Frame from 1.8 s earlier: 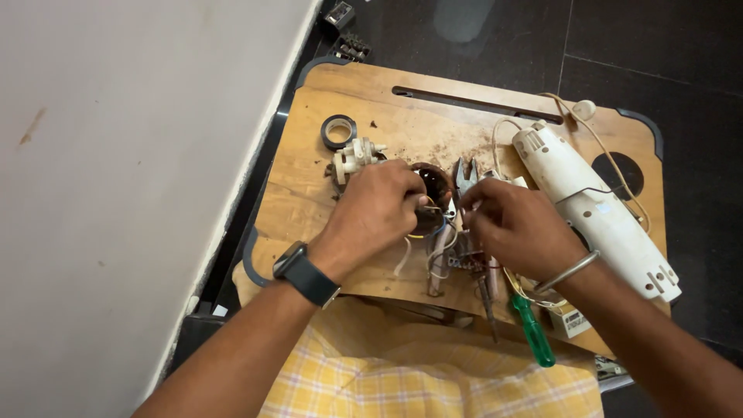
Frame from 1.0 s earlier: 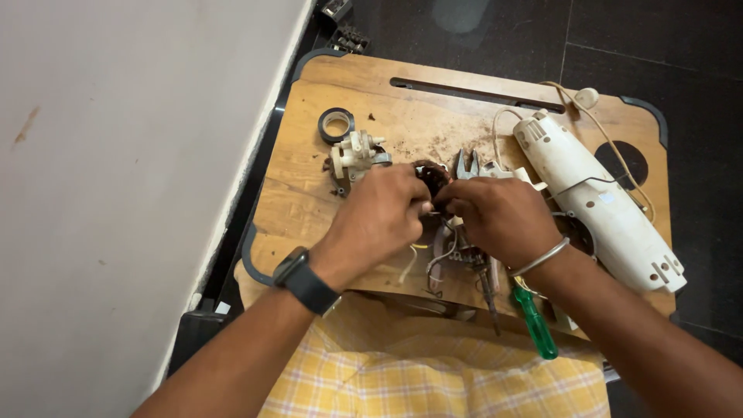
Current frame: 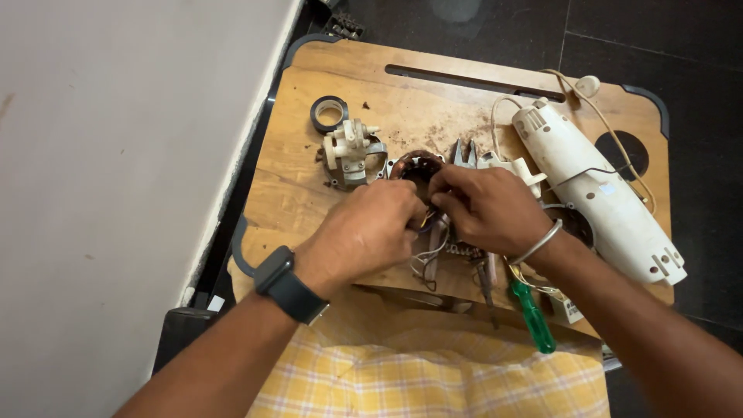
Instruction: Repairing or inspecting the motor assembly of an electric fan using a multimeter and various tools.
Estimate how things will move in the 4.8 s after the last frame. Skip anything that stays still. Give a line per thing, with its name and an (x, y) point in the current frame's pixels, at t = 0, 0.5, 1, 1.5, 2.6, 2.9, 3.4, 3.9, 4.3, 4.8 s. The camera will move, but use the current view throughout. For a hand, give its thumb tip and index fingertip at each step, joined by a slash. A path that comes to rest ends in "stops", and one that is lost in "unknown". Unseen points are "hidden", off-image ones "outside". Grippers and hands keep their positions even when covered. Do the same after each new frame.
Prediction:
copper-wound motor stator: (417, 179) (422, 179) (424, 177) (428, 174) (428, 172) (425, 171) (425, 171) (427, 174) (430, 174) (436, 180)
left hand: (409, 235)/(416, 225) (395, 227)/(402, 225) (411, 194)/(403, 192) (422, 185)/(416, 179) (415, 201)/(416, 198) (416, 218)/(411, 212) (410, 220)/(413, 222) (399, 209)/(408, 213) (407, 191)/(405, 189) (405, 180)/(419, 172)
right hand: (439, 200)/(437, 195) (438, 197)/(437, 197) (449, 196)/(436, 192) (449, 202)/(439, 200) (439, 196)/(436, 197) (438, 197)/(437, 195) (438, 195)/(437, 198) (439, 197)/(437, 198) (432, 206)/(437, 203) (437, 224)/(436, 200)

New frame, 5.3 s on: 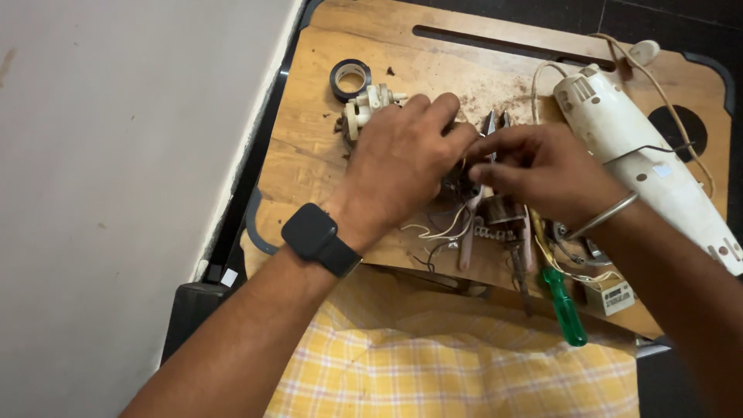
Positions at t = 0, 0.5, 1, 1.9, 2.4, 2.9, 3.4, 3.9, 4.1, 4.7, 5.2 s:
copper-wound motor stator: (460, 160) (463, 145) (462, 149) (464, 143) (479, 147) (468, 147) (464, 146) (464, 149) (467, 147) (473, 141) (469, 141)
bunch of coloured motor lead wires: (455, 203) (479, 166) (480, 175) (496, 181) (502, 182) (499, 173) (488, 170) (478, 182) (480, 182) (479, 182) (483, 167)
left hand: (446, 144)/(456, 133) (472, 183)/(474, 170) (459, 176)/(451, 167) (467, 180)/(460, 173) (463, 169)/(457, 167) (458, 185)/(456, 172) (451, 183)/(449, 182) (461, 200)/(442, 173) (457, 198)/(445, 181) (463, 170)/(460, 167) (465, 151)/(457, 158)
right hand: (474, 177)/(470, 166) (493, 148)/(488, 156) (512, 152)/(509, 163) (521, 167)/(520, 184) (517, 165)/(526, 183) (540, 176)/(524, 167) (491, 180)/(498, 170) (488, 185)/(496, 173) (489, 181)/(497, 173) (507, 169)/(507, 148) (501, 169)/(496, 169)

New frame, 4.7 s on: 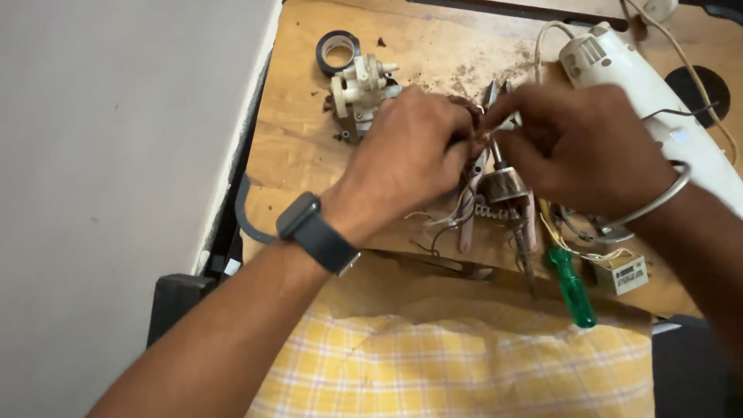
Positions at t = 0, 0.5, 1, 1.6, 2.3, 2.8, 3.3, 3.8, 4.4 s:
copper-wound motor stator: (470, 118) (466, 119) (465, 131) (464, 131) (462, 131) (468, 122) (469, 122) (459, 116) (456, 116)
bunch of coloured motor lead wires: (477, 163) (481, 146) (481, 149) (485, 157) (481, 159) (481, 166) (473, 171) (464, 177) (453, 192)
left hand: (460, 149)/(457, 147) (462, 130)/(454, 137) (480, 135)/(470, 135) (483, 142)/(477, 136) (484, 139)/(480, 133) (460, 157)/(448, 163) (453, 154)/(452, 150) (446, 146)/(448, 151) (446, 149)/(451, 149)
right hand: (507, 147)/(506, 125) (500, 147)/(495, 148) (498, 164)/(509, 160) (492, 148)/(492, 162) (484, 154)/(482, 169) (494, 164)/(486, 181) (495, 166)/(479, 162) (472, 171)/(472, 144) (470, 165)/(465, 151)

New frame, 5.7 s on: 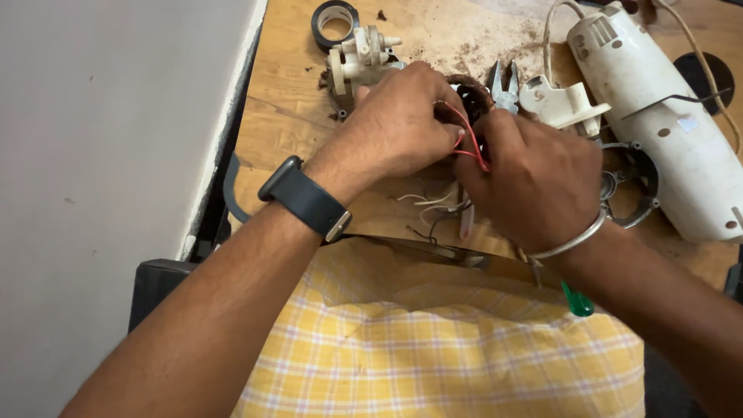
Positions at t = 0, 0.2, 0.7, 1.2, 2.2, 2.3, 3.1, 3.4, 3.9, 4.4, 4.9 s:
copper-wound motor stator: (468, 102) (467, 103) (471, 101) (467, 94) (474, 102) (473, 98) (472, 102) (478, 113) (482, 98) (482, 109) (479, 108)
bunch of coloured motor lead wires: (470, 145) (473, 142) (476, 130) (472, 142) (479, 153) (480, 148) (481, 137) (489, 135) (491, 132) (487, 141) (502, 157)
left hand: (456, 137)/(463, 125) (458, 137)/(463, 126) (462, 134)/(462, 130) (463, 132)/(460, 134) (464, 136)/(450, 141) (460, 138)/(445, 142) (462, 137)/(470, 124) (472, 132)/(479, 124) (481, 132)/(463, 134) (457, 140)/(469, 116) (478, 148)/(503, 128)
right hand: (461, 152)/(489, 139) (463, 147)/(488, 143) (487, 114)/(494, 118) (488, 160)/(482, 134) (486, 141)/(482, 102) (494, 137)/(485, 103) (497, 132)/(515, 118) (502, 130)/(515, 120) (478, 139)/(492, 183) (511, 129)/(494, 153) (530, 120)/(495, 149)

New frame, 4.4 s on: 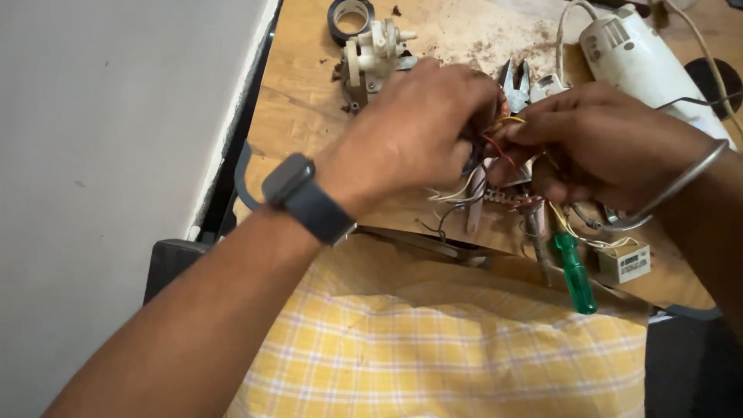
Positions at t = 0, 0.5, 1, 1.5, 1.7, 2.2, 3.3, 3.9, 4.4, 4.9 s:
bunch of coloured motor lead wires: (497, 139) (511, 156) (479, 126) (497, 125) (514, 112) (496, 118) (503, 127) (512, 129) (526, 128) (535, 136)
left hand: (467, 136)/(481, 114) (488, 146)/(514, 126) (488, 112)/(475, 111) (508, 116)/(493, 122) (504, 111)/(531, 3) (474, 99)/(529, 7) (465, 126)/(494, 80) (488, 140)/(487, 111) (493, 121)/(475, 127) (504, 134)/(497, 132)
right hand: (522, 128)/(504, 151) (541, 120)/(504, 148) (517, 169)/(505, 179) (502, 185)/(508, 179) (493, 158)/(492, 148) (516, 116)/(518, 105) (513, 149)/(533, 105) (528, 123)/(522, 116) (561, 117)/(554, 104) (575, 87)/(582, 93)

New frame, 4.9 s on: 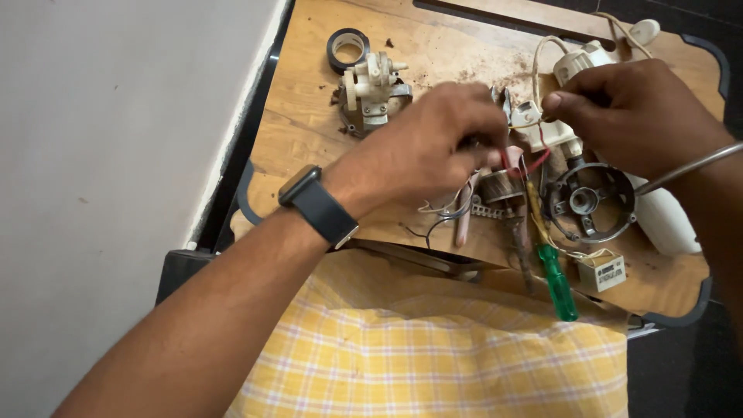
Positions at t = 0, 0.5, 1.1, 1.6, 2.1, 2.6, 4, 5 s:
copper-wound motor stator: hidden (451, 129) (467, 137) stops
bunch of coloured motor lead wires: (517, 151) (504, 143) (474, 158) (473, 183) (486, 197) (481, 185) (514, 197) (566, 154)
left hand: (488, 149)/(482, 148) (488, 211)/(486, 213) (471, 87)/(465, 114) (468, 167)/(437, 182) (476, 283)/(467, 271) (480, 167)/(476, 197) (480, 161)/(491, 181) (543, 175)/(545, 161)
right hand: (552, 107)/(559, 113) (530, 95)/(544, 102) (509, 255)/(511, 261) (496, 197)/(504, 201) (453, 181)/(463, 211) (462, 191)/(468, 182) (565, 209)/(562, 214) (587, 124)/(611, 159)

